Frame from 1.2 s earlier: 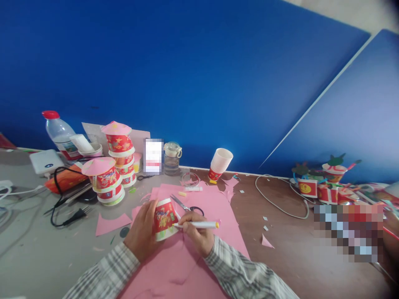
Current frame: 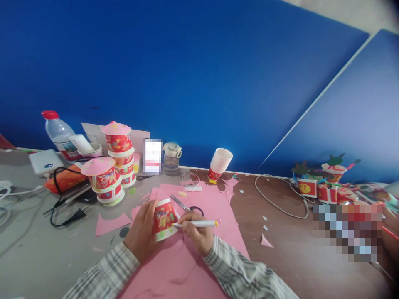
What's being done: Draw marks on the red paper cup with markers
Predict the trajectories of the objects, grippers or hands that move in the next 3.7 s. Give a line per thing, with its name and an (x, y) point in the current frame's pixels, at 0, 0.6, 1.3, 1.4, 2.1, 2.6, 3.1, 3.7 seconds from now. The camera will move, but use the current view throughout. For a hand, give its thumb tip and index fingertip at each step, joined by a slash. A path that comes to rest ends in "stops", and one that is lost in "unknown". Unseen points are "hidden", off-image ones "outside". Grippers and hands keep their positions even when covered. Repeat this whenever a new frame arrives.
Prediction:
right hand: (184, 222)/(178, 225) (182, 226)/(174, 229) (181, 226)/(173, 229) (180, 226)/(173, 229) (183, 228)/(175, 233) (185, 224)/(179, 229) (185, 225)/(178, 230) (184, 226)/(176, 231)

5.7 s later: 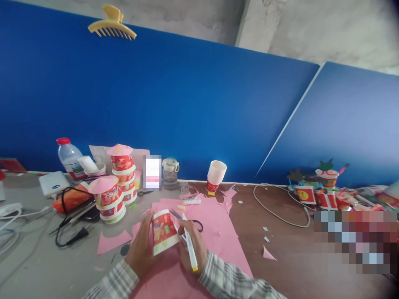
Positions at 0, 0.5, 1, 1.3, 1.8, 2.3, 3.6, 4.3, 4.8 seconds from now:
white marker with yellow end: (190, 246) (189, 250) (187, 251) (187, 251) (189, 246) (187, 248) (186, 249) (182, 253) (199, 237)
left hand: (169, 249)/(152, 212) (172, 256)/(155, 215) (173, 259)/(155, 215) (173, 259)/(155, 215) (172, 245)/(151, 211) (171, 253)/(151, 213) (173, 254)/(155, 213) (174, 253)/(158, 215) (173, 250)/(161, 216)
right hand: (180, 240)/(179, 224) (181, 241)/(177, 229) (180, 240)/(175, 229) (181, 240)/(175, 231) (182, 236)/(177, 228) (180, 240)/(175, 231) (177, 234)/(173, 229) (179, 240)/(170, 232) (185, 234)/(186, 217)

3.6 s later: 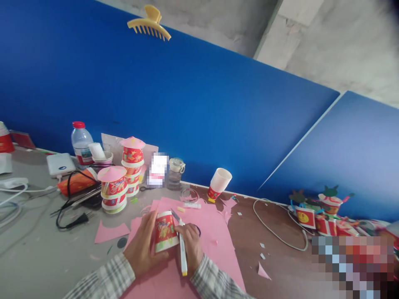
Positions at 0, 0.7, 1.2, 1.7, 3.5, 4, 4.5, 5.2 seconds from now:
red paper cup: (165, 232) (165, 233) (166, 235) (168, 236) (169, 240) (161, 242) (161, 252) (163, 244)
white marker with yellow end: (183, 252) (180, 254) (198, 241) (202, 234) (185, 215) (193, 215) (175, 234) (193, 222)
yellow marker cap: (181, 209) (181, 209) (181, 209) (181, 209) hidden (182, 211) (167, 226) hidden
left hand: (170, 254)/(158, 210) (170, 253)/(159, 212) (170, 250)/(162, 214) (174, 252)/(165, 214) (168, 264)/(164, 218) (156, 227)/(158, 213) (162, 233)/(166, 221) (159, 229)/(164, 222)
right hand: (175, 235)/(173, 229) (177, 241)/(170, 231) (184, 236)/(188, 219) (195, 222)/(195, 212) (183, 210)/(180, 204) (183, 213)/(186, 202) (165, 226)/(169, 216) (186, 218)/(177, 221)

